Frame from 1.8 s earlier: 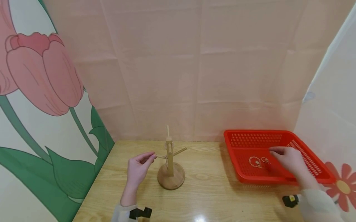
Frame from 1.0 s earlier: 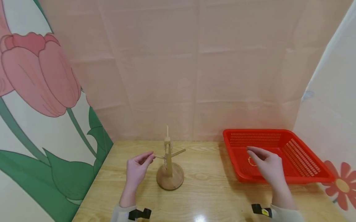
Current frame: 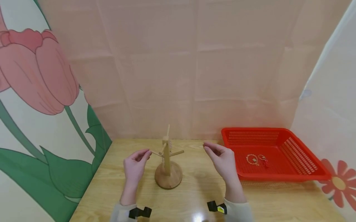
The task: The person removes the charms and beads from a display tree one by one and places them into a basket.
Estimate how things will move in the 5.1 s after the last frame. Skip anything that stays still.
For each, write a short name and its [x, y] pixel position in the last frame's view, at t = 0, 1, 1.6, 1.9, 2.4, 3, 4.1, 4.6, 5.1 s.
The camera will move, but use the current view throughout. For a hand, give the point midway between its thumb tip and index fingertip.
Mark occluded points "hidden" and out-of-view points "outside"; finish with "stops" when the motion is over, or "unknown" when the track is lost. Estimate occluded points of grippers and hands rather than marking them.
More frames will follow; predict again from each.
wooden display tree with pegs: [167, 162] [167, 162] [168, 162] [168, 162] [169, 162] [169, 162] [170, 162] [173, 163] [175, 166]
left hand: [156, 151] [156, 151] [158, 151] [159, 151] [160, 149] [158, 148] [159, 146] stops
right hand: [211, 146] [207, 149] [210, 148] [210, 149] [210, 148] [202, 150] [193, 152] [190, 152] [185, 154]

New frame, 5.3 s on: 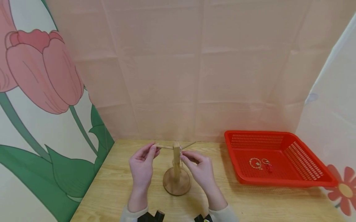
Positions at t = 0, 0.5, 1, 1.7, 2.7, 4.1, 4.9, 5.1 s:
pale bead bracelet with pink charm: [181, 154] [181, 154] [182, 154] [185, 151] [190, 148] [195, 146] [200, 147] [205, 148]
right hand: [187, 155] [188, 155] [189, 153] [194, 150] [200, 148] [206, 147] [211, 145] [212, 145]

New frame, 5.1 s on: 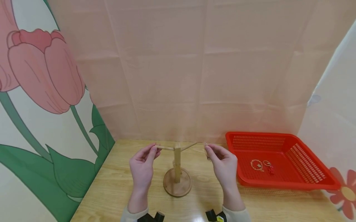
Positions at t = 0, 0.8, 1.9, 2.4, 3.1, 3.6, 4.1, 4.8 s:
pale bead bracelet with pink charm: [206, 149] [204, 150] [242, 152] [253, 158] [250, 165] [248, 168] [247, 169] [242, 167]
right hand: [213, 146] [214, 147] [250, 148] [261, 154] [258, 160] [254, 164] [255, 165] [257, 162]

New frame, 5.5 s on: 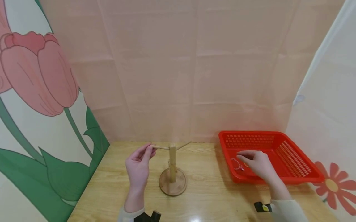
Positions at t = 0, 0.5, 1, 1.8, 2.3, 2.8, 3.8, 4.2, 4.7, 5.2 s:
left hand: [158, 145] [157, 145] [157, 143] [157, 145] [169, 160] [178, 170] [180, 172] [178, 172] [173, 168] [170, 166]
right hand: [243, 156] [238, 157] [236, 159] [234, 159] [226, 157] [220, 156] [209, 160] [204, 162] [201, 164] [197, 164]

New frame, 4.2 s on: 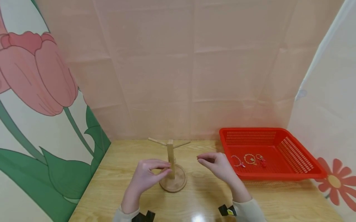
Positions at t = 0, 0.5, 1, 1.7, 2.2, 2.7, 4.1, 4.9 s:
left hand: [177, 170] [172, 166] [169, 164] [164, 157] stops
right hand: [204, 160] [201, 161] [197, 162] [186, 162] [182, 162] [181, 162] [183, 160] [190, 154]

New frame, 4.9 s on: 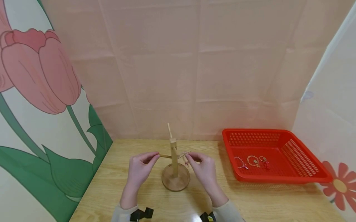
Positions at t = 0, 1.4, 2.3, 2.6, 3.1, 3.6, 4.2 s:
pink and white bead bracelet with small charm: [186, 158] [215, 151] [235, 149] [244, 152] [259, 156] [274, 161] [278, 165]
right hand: [193, 155] [223, 147] [244, 147] [252, 148] [266, 153] [283, 158] [288, 162]

